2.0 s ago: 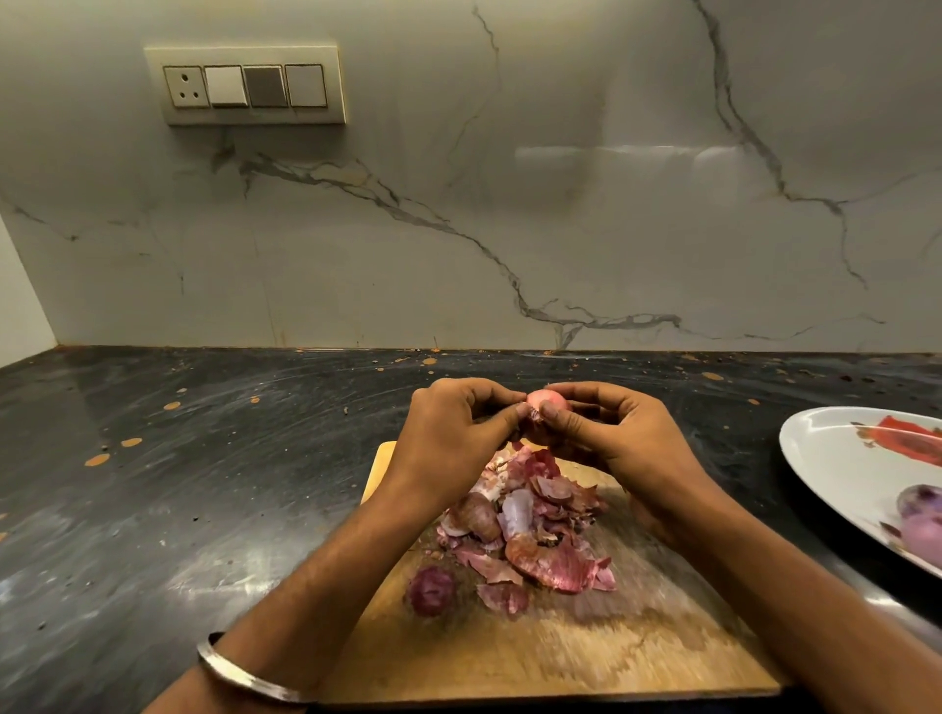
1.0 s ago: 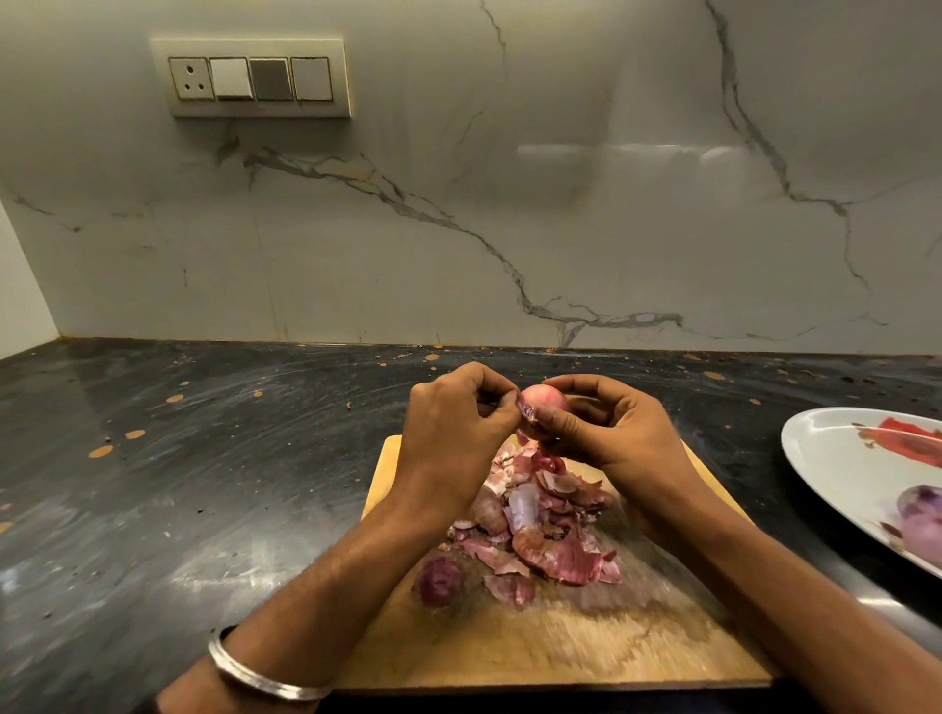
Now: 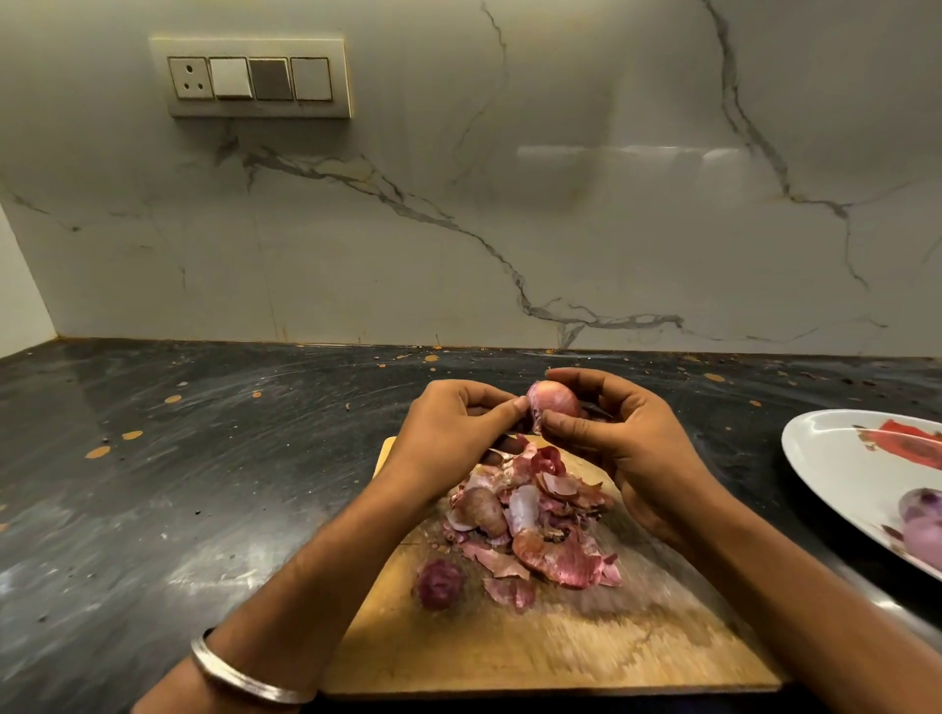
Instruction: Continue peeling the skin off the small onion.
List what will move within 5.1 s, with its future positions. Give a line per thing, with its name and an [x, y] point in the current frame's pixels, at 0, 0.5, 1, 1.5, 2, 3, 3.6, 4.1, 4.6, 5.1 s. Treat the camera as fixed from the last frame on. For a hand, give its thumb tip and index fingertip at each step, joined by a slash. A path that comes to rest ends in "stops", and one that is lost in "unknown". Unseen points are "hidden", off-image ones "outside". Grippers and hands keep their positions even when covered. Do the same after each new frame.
small red onion: [552, 402] [547, 413] [545, 409] [548, 410] [552, 404] [558, 398] [550, 402] [553, 403] [552, 431] [549, 421]
left hand: [523, 401]/[528, 407] [518, 412]/[527, 416] [508, 408]/[517, 404] [511, 405]/[516, 406] [511, 395]/[527, 409] [551, 423]/[541, 381] [530, 412]/[524, 394] [536, 415]/[532, 383] [541, 444]/[530, 423] [542, 424]/[531, 412]
right hand: [551, 429]/[551, 380] [533, 448]/[540, 391] [536, 446]/[540, 389] [547, 426]/[543, 383] [557, 421]/[551, 381] [578, 386]/[551, 378] [553, 400]/[534, 373] [556, 402]/[531, 383] [556, 417]/[520, 402] [558, 404]/[522, 403]

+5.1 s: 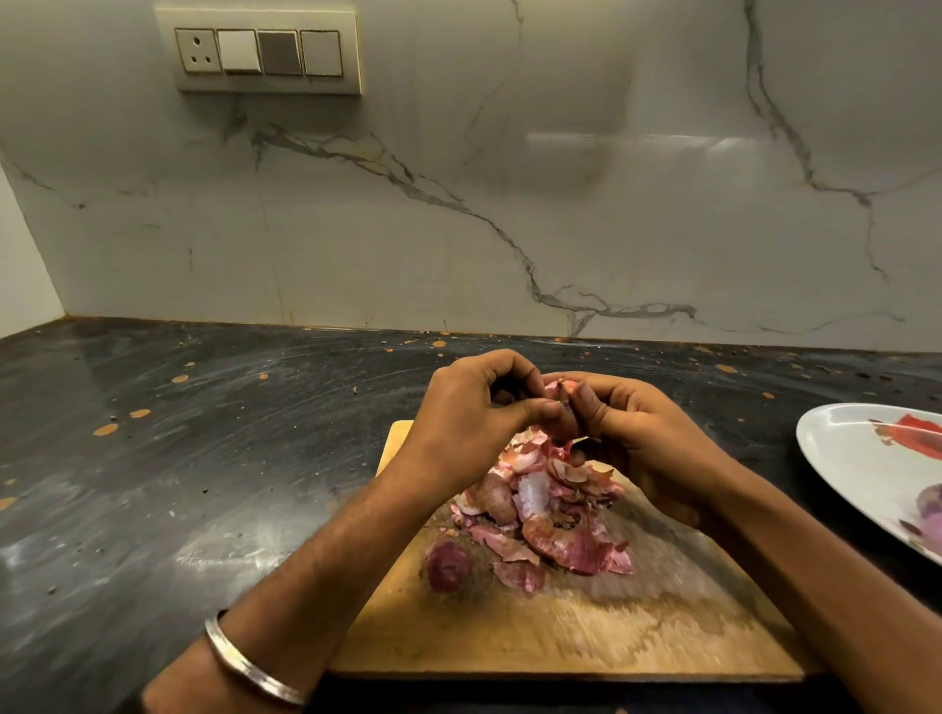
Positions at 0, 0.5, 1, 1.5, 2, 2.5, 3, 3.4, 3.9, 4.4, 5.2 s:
small red onion: [562, 406] [564, 395] [559, 385] [555, 391] [561, 387] [561, 391] [556, 388] [557, 389] [556, 390] [566, 383] [558, 394]
left hand: [555, 409]/[544, 397] [559, 406]/[545, 387] [538, 381]/[536, 369] [525, 375]/[535, 379] [537, 385]/[541, 367] [544, 403]/[537, 389] [558, 414]/[540, 388] [554, 408]/[538, 389] [552, 405]/[540, 398] [554, 406]/[548, 368] [569, 419]/[547, 391]
right hand: [571, 389]/[534, 388] [570, 388]/[545, 373] [577, 382]/[546, 361] [578, 377]/[533, 391] [585, 367]/[544, 386] [578, 375]/[539, 390] [578, 364]/[530, 397] [580, 365]/[531, 399] [581, 364]/[537, 403] [589, 362]/[542, 384] [584, 368]/[533, 399]

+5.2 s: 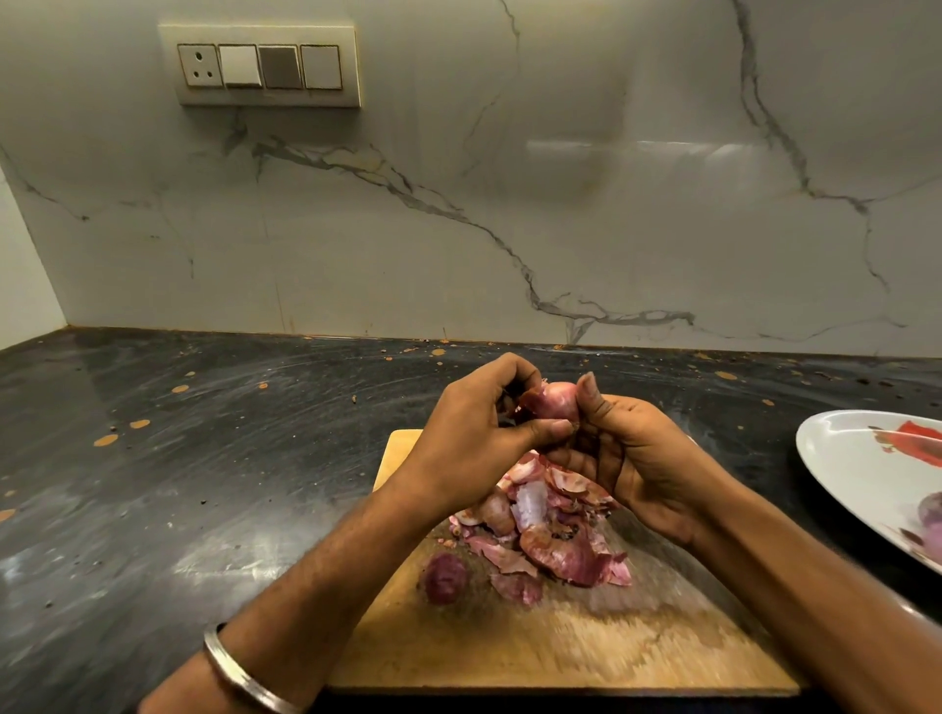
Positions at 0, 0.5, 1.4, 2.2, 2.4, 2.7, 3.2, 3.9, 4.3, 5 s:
small red onion: [555, 403] [554, 403] [558, 399] [572, 384] [562, 387] [550, 402] [542, 407] [539, 406] [548, 412] [546, 404]
left hand: [566, 429]/[545, 401] [566, 426]/[537, 399] [544, 407]/[540, 405] [543, 437]/[553, 424] [524, 378]/[518, 383] [525, 393]/[533, 377] [517, 398]/[532, 375] [507, 396]/[520, 375] [520, 410]/[536, 383] [511, 391]/[523, 383]
right hand: [580, 378]/[530, 409] [575, 388]/[535, 402] [569, 388]/[549, 382] [578, 406]/[575, 360] [569, 419]/[563, 365] [554, 433]/[548, 373] [540, 440]/[539, 380] [527, 441]/[533, 371] [533, 446]/[541, 386] [552, 415]/[542, 379]

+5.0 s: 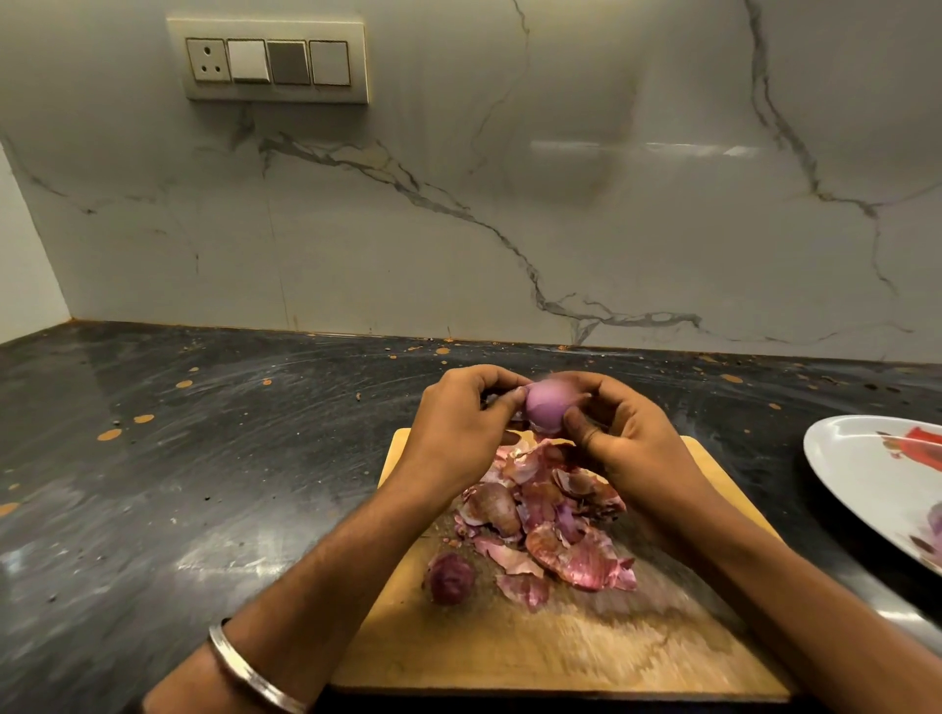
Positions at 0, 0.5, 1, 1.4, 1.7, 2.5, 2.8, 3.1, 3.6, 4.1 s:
left hand: [518, 391]/[530, 383] [516, 392]/[530, 389] [530, 393]/[530, 384] [519, 381]/[530, 379] [523, 392]/[529, 425] [543, 402]/[551, 375] [537, 401]/[549, 381] [533, 400]/[545, 386] [533, 396]/[545, 381] [524, 390]/[542, 377]
right hand: [559, 416]/[550, 379] [567, 417]/[557, 376] [572, 415]/[559, 377] [575, 411]/[559, 376] [576, 407]/[570, 356] [554, 434]/[562, 384] [552, 436]/[560, 392] stops

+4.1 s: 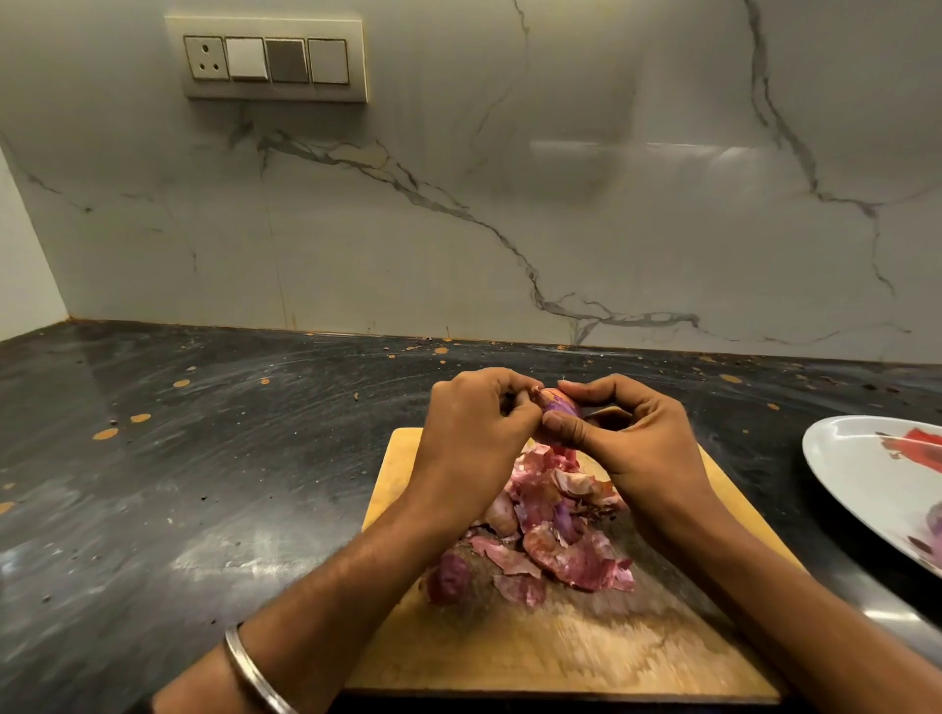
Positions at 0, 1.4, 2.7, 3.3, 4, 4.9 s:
small red onion: [556, 411] [555, 403] [556, 402] [561, 409] [583, 393] [562, 404]
left hand: [522, 390]/[540, 376] [515, 378]/[528, 376] [505, 382]/[527, 380] [506, 389]/[531, 389] [550, 400]/[554, 421] [538, 389]/[548, 372]
right hand: [549, 430]/[556, 392] [552, 428]/[554, 372] [572, 396]/[548, 371] [559, 400]/[541, 380] [594, 379]/[571, 372] [551, 424]/[556, 374]

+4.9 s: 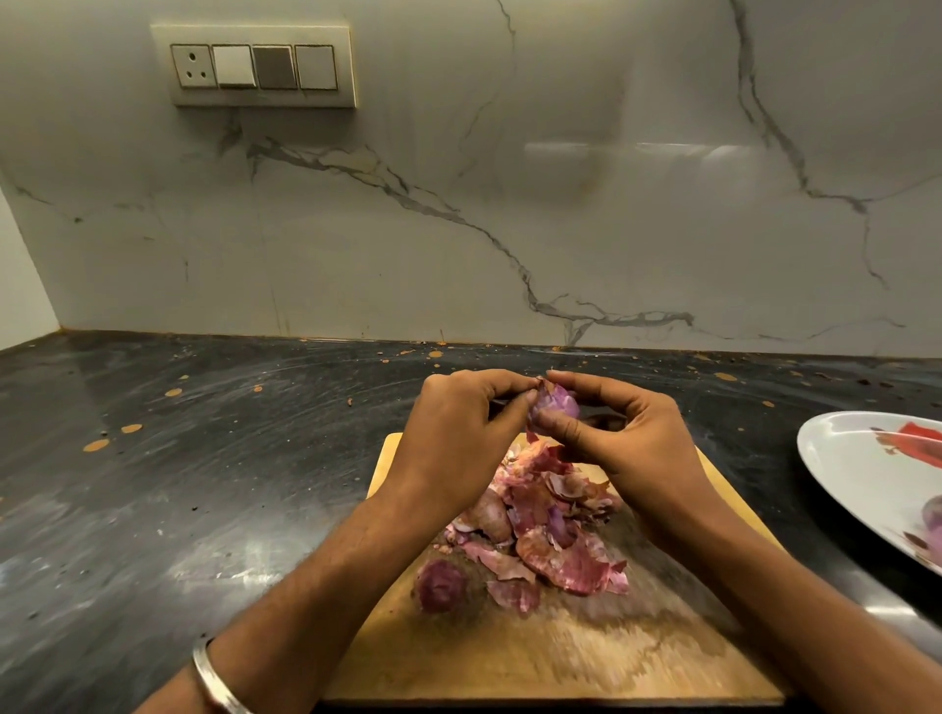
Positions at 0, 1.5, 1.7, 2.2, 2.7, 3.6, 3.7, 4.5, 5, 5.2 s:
small red onion: [553, 406] [561, 408] [560, 411] [558, 399] [555, 401] [574, 383] [574, 382] [565, 386] [565, 392] [560, 400]
left hand: [529, 391]/[539, 374] [536, 392]/[543, 376] [528, 393]/[538, 380] [511, 382]/[523, 376] [522, 386]/[526, 382] [506, 397]/[522, 396] [509, 397]/[529, 393] [529, 409]/[545, 420] [529, 381]/[539, 384] [545, 392]/[552, 384]
right hand: [543, 427]/[547, 376] [526, 433]/[560, 388] [525, 435]/[552, 397] [534, 430]/[564, 375] [529, 431]/[559, 371] [584, 393]/[578, 362] [585, 391]/[580, 363] [588, 381]/[567, 364] [558, 403]/[563, 370] [532, 432]/[550, 367]

